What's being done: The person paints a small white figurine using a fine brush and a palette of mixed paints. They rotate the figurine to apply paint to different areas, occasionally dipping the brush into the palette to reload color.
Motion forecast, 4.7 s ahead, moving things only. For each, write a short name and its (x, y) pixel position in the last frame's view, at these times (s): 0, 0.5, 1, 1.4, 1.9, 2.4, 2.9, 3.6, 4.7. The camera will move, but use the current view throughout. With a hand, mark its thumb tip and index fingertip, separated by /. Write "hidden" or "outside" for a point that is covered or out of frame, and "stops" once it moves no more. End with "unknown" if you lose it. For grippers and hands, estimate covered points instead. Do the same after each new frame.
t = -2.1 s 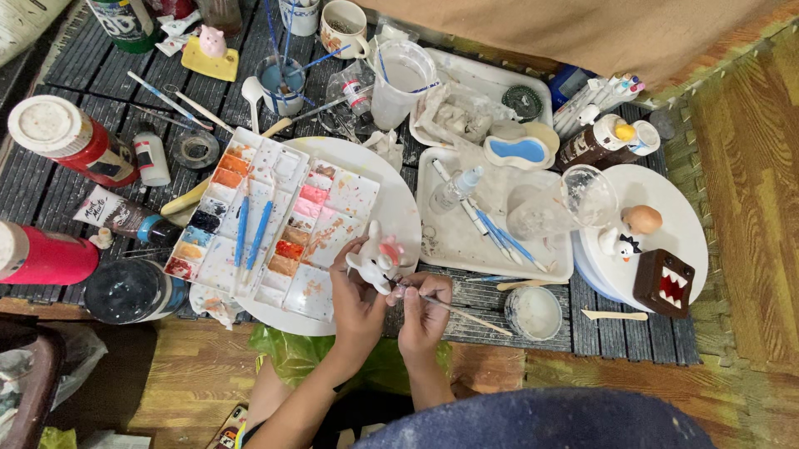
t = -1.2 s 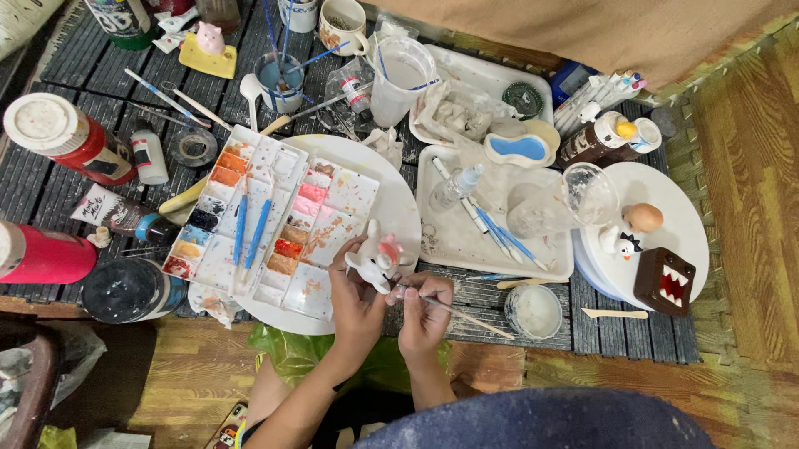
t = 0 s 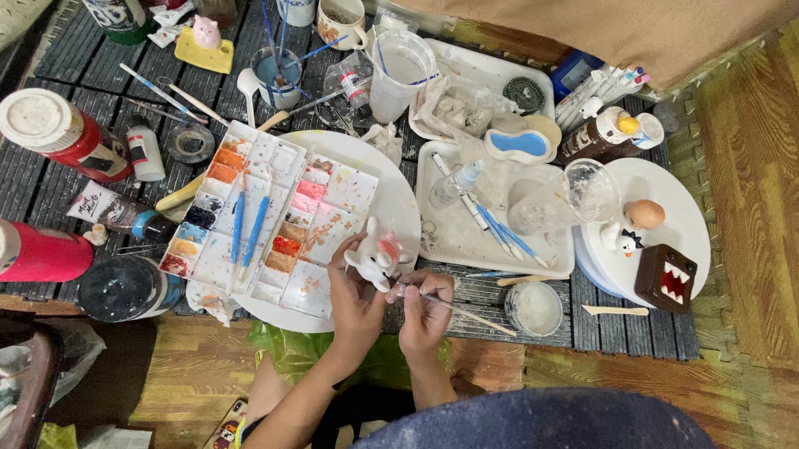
small white figurine with pink scarf: (376, 256) (376, 255) (376, 256) (376, 255) (376, 256) (379, 261) (370, 272) (364, 302) (367, 291)
fine wooden-handled paintbrush: (453, 308) (457, 310) (456, 310) (456, 310) (458, 311) (496, 311) (510, 310) (502, 320) (443, 345)
left hand: (390, 278)/(355, 240) (394, 279)/(355, 240) (390, 278)/(355, 240) (390, 278)/(355, 241) (391, 279)/(356, 242) (391, 283)/(368, 241) (366, 286)/(369, 249) (351, 306)/(372, 267) (365, 310)/(365, 262)
right hand: (409, 288)/(421, 289) (410, 288)/(422, 288) (407, 288)/(420, 288) (408, 288)/(421, 287) (411, 289)/(423, 289) (460, 288)/(468, 288) (483, 293)/(488, 289) (470, 295)/(473, 294) (408, 319)/(415, 314)

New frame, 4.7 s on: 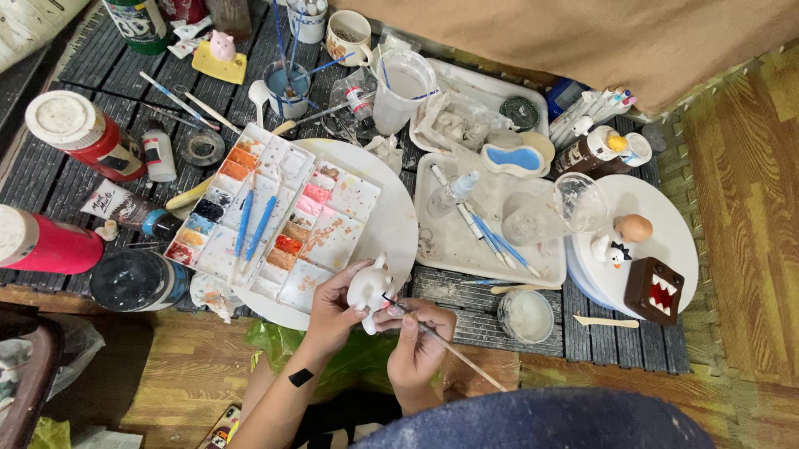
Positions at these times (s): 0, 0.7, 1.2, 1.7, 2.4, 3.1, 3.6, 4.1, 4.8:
small white figurine with pink scarf: (371, 292) (371, 293) (372, 293) (373, 293) (372, 291) (373, 291) (366, 283) (372, 280) (383, 280)
fine wooden-handled paintbrush: (443, 343) (446, 342) (449, 343) (446, 345) (447, 344) (447, 344) (481, 323) (448, 327) (443, 318)
left hand: (368, 309)/(369, 265) (370, 310)/(370, 265) (369, 310)/(371, 265) (370, 310)/(370, 265) (371, 308)/(371, 265) (371, 308)/(369, 263) (348, 282)/(363, 253) (354, 276)/(370, 248) (361, 280)/(369, 248)
right hand: (411, 317)/(417, 312) (413, 317)/(418, 310) (416, 315)/(421, 309) (412, 318)/(418, 312) (413, 318)/(419, 311) (413, 317)/(419, 311) (455, 286)/(444, 275) (409, 287)/(419, 280) (405, 277)/(419, 277)

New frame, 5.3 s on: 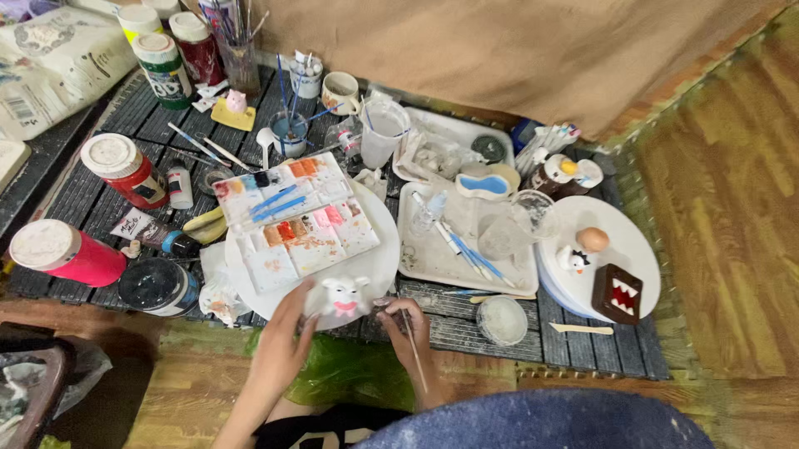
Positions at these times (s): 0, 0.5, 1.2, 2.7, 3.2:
fine wooden-handled paintbrush: (413, 345) (446, 340) (483, 312) (464, 288) (463, 281)
left hand: (317, 321)/(311, 282) (290, 349)/(288, 317) (272, 351)/(270, 336) (274, 336)/(273, 329) (282, 330)/(266, 331)
right hand: (382, 313)/(388, 310) (444, 304)/(429, 286) (463, 286)/(457, 278) (465, 283)/(452, 276) (458, 279)/(455, 274)

